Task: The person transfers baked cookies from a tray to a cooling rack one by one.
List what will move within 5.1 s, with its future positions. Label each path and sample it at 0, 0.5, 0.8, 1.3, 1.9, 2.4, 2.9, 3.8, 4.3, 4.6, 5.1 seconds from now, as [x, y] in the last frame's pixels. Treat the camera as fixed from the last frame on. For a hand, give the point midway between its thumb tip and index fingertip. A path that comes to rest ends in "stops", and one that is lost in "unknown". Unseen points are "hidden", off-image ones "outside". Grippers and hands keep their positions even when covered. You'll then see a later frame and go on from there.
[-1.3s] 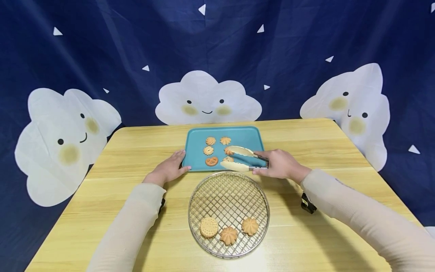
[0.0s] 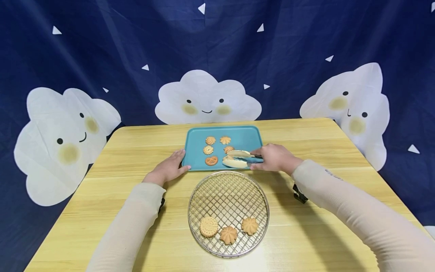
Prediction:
metal tongs with cream tips: [247, 165] [247, 164] [247, 161] [245, 165] [241, 180] [236, 191] [233, 200] [232, 205] [231, 200] [230, 194] [232, 181]
round scalloped face cookie: [228, 159] [228, 157] [226, 154] [221, 156] [215, 175] [208, 188] [204, 198] [203, 206] stops
right hand: [250, 161] [250, 161] [250, 157] [248, 161] [243, 176] [238, 187] [234, 195] [233, 197] [232, 190] [232, 183] [237, 170]

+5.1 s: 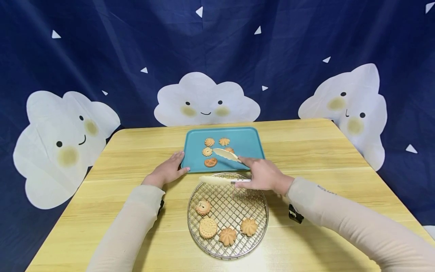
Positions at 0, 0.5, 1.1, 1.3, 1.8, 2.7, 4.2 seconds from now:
metal tongs with cream tips: [231, 182] [236, 170] [239, 165] [240, 164] [241, 161] [244, 157] [253, 193]
darker flower-shaped cookie: [230, 150] [230, 150] [230, 150] [230, 150] [230, 150] [227, 145] [223, 191]
right hand: [236, 171] [243, 162] [246, 159] [245, 159] [245, 157] [248, 155] [254, 189]

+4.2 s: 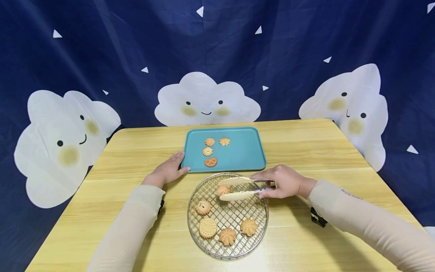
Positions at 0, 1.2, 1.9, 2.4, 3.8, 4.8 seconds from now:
metal tongs with cream tips: [254, 193] [253, 211] [251, 207] [242, 198] [228, 169] [229, 168]
darker flower-shaped cookie: [224, 190] [227, 215] stops
right hand: [254, 189] [254, 202] [249, 195] [241, 185] [232, 163] [231, 163]

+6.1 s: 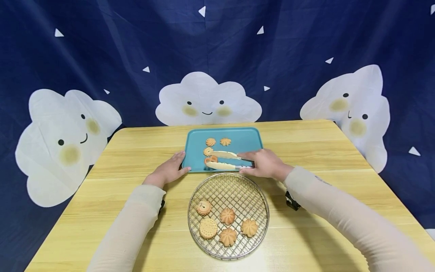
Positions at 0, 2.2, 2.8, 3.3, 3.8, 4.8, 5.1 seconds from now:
metal tongs with cream tips: [235, 168] [239, 190] [234, 184] [227, 172] [225, 167] [221, 162] [223, 160]
pretzel-shaped cookie: [211, 160] [212, 193] stops
right hand: [237, 164] [240, 184] [235, 176] [232, 164] [229, 160] [224, 157] [225, 157]

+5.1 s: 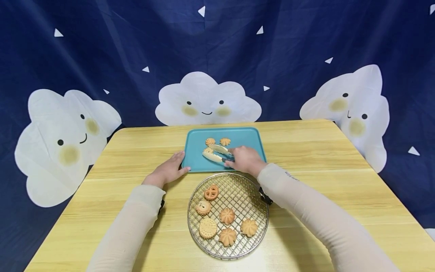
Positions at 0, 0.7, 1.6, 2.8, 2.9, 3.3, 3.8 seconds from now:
metal tongs with cream tips: [222, 160] [226, 156] [240, 168] [252, 188] [253, 189] stops
pale scalloped face cookie: [208, 151] [208, 146] [214, 161] [222, 190] [223, 192] [226, 195] [227, 198]
right hand: [224, 157] [229, 153] [242, 165] [253, 184] stops

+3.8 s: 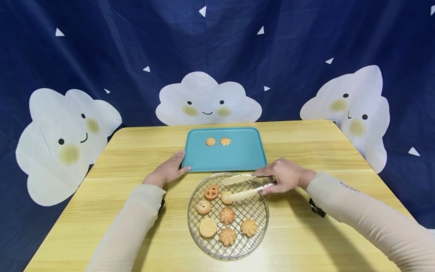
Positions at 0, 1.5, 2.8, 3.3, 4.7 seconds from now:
metal tongs with cream tips: [257, 190] [235, 160] [236, 152] [238, 151] [248, 154]
right hand: [256, 185] [239, 152] [240, 147] [241, 148] [253, 152]

